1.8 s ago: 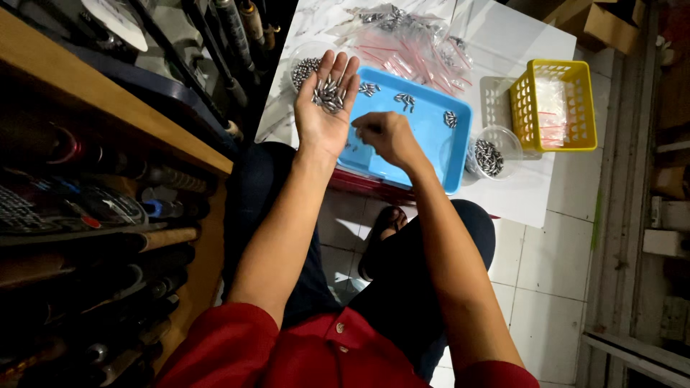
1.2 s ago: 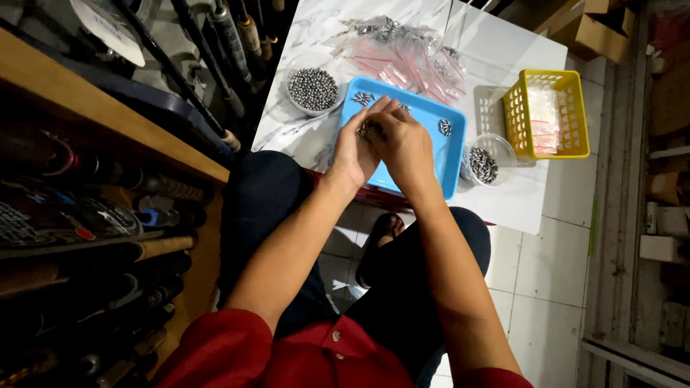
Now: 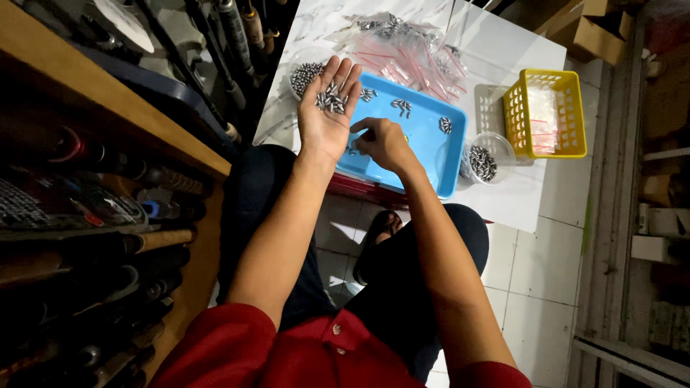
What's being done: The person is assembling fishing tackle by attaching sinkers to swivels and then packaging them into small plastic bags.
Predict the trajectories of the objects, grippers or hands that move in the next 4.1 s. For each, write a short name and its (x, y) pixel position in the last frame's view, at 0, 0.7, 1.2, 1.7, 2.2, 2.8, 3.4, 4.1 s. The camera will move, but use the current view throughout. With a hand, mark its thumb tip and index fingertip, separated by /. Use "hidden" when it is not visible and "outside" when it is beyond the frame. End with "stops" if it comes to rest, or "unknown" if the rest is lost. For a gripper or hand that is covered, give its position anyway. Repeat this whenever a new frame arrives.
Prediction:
handful of oval metal sinkers: (331, 100) (363, 123) (370, 129) (340, 104) (334, 100) (333, 101) (332, 101) (373, 125)
left hand: (319, 76)/(336, 59) (359, 97)/(374, 85) (371, 105)/(391, 94) (328, 76)/(350, 59) (319, 71)/(342, 55) (320, 71)/(343, 54) (321, 73)/(342, 55) (373, 104)/(393, 97)
right hand: (360, 147)/(351, 134) (363, 135)/(368, 109) (372, 130)/(374, 122) (378, 126)/(378, 128) (353, 144)/(353, 140) (352, 144)/(352, 141) (357, 125)/(353, 127) (372, 136)/(373, 123)

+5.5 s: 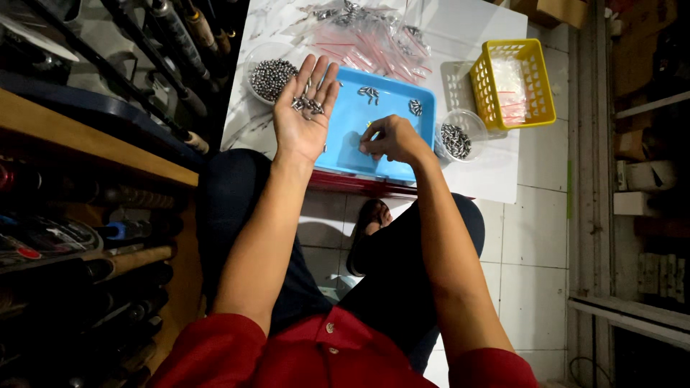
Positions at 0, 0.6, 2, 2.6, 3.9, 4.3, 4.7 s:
handful of oval metal sinkers: (308, 106) (309, 106) (329, 113) (327, 112) (349, 121) (343, 120) (333, 112)
left hand: (295, 76)/(313, 59) (296, 76)/(315, 59) (319, 86)/(341, 72) (317, 83)/(337, 69) (344, 94)/(372, 86) (337, 92)/(360, 80) (322, 85)/(344, 72)
right hand: (363, 150)/(363, 147) (365, 142)/(373, 150) (371, 147)/(367, 143) (370, 154)/(364, 153) (351, 124)/(350, 115) (369, 123)/(374, 122) (374, 150)/(371, 153)

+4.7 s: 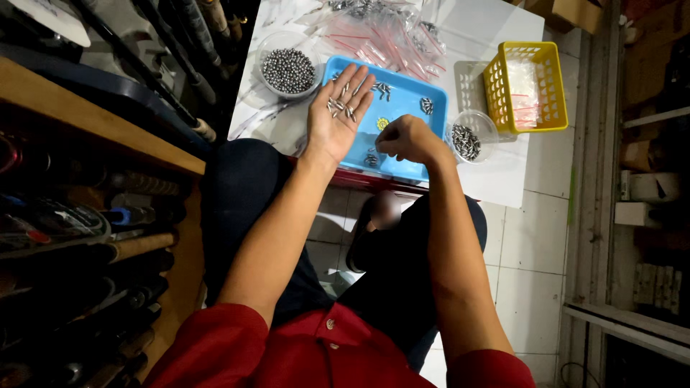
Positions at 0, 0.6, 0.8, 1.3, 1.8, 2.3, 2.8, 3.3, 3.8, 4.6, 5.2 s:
handful of oval metal sinkers: (342, 107) (340, 104) (339, 104) (339, 103) (338, 103) (338, 104) (363, 120) (365, 114) (373, 117) (347, 96) (348, 97)
left hand: (332, 78)/(355, 66) (331, 76)/(355, 64) (331, 75)/(354, 63) (330, 74)/(353, 62) (330, 75)/(351, 61) (330, 76)/(352, 62) (352, 89)/(377, 81) (355, 88)/(390, 84) (363, 89)/(396, 89) (323, 63)/(360, 51) (327, 65)/(361, 52)
right hand: (381, 147)/(378, 150) (378, 150)/(373, 149) (381, 148)/(376, 146) (385, 148)/(379, 140) (389, 156)/(377, 139) (381, 155)/(370, 148) (355, 135)/(363, 102) (362, 127)/(359, 111) (374, 123)/(371, 113) (422, 167)/(412, 163) (425, 166)/(415, 160)

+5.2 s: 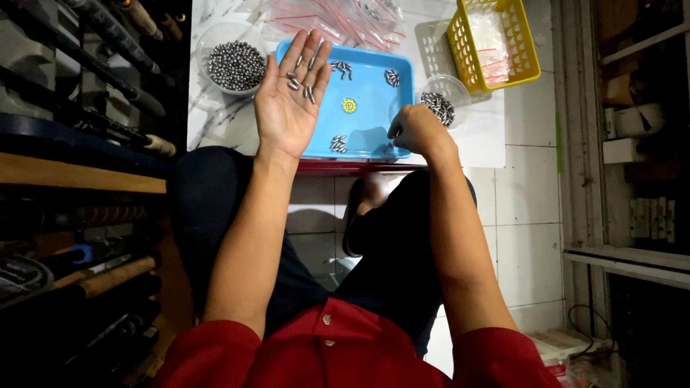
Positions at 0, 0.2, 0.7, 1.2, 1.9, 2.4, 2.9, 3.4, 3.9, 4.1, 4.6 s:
handful of oval metal sinkers: (302, 85) (301, 85) (320, 99) (338, 111) (335, 105) (332, 105) (345, 113) (346, 114) (351, 117) (346, 117) (353, 118)
left hand: (271, 55)/(306, 33) (270, 54)/(305, 32) (297, 70)/(327, 52) (323, 85)/(352, 78) (317, 79)/(345, 69) (314, 76)/(342, 65) (324, 84)/(351, 78) (330, 82)/(361, 78) (338, 85)/(367, 82) (334, 83)/(363, 79) (339, 85)/(369, 84)
right hand: (401, 141)/(391, 137) (402, 142)/(390, 136) (375, 97)/(371, 90) (334, 119)/(331, 109) (392, 137)/(387, 131) (401, 134)/(394, 132) (349, 109)/(343, 90) (361, 105)/(357, 98) (369, 105)/(370, 89) (390, 109)/(389, 94) (365, 103)/(373, 96)

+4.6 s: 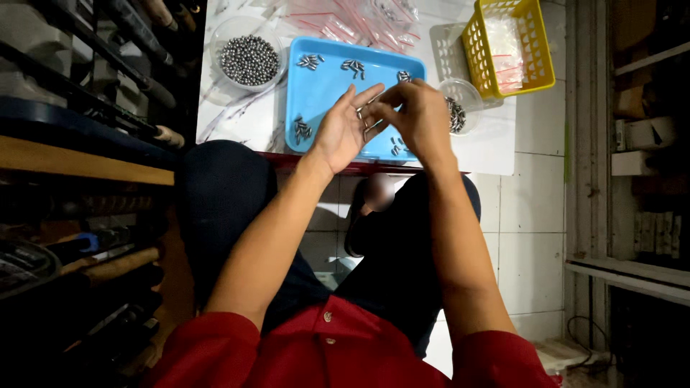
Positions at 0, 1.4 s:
right hand: (377, 104)/(386, 97) (373, 113)/(382, 113)

